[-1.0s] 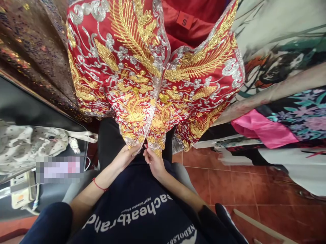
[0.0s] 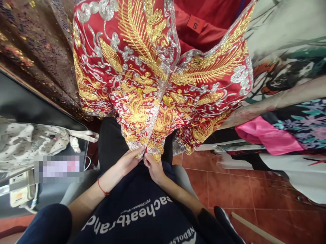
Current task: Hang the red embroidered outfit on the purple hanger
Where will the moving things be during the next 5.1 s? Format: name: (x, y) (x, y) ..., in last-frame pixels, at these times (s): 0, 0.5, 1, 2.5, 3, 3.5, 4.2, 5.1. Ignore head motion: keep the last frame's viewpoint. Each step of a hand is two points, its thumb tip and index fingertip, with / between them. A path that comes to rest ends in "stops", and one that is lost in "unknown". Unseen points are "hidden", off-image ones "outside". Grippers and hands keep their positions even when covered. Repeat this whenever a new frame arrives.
red embroidered jacket: (161, 85) (160, 85) (160, 84) (161, 83) (157, 93) (153, 95) (156, 90) (168, 86)
left hand: (146, 147)/(146, 145) (145, 147)/(144, 147) (141, 146)/(141, 144) (142, 147)/(140, 146) (137, 140)/(136, 141) (145, 123)/(144, 119) (144, 119)/(145, 118) (106, 16)/outside
right hand: (146, 153)/(149, 157) (145, 150)/(149, 157) (143, 147)/(143, 156) (154, 126)/(152, 132) (138, 134)/(138, 139) (152, 109)/(148, 116) (168, 64)/(159, 80) (169, 70)/(159, 86)

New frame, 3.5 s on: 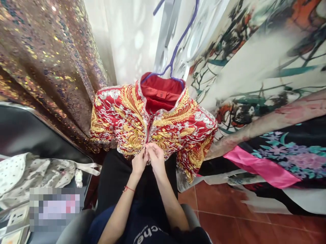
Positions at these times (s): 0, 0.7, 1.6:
left hand: (147, 153)/(146, 149) (146, 150)/(147, 149) (114, 101)/(105, 95)
right hand: (147, 143)/(146, 148) (150, 118)/(148, 125) (153, 119)/(149, 127)

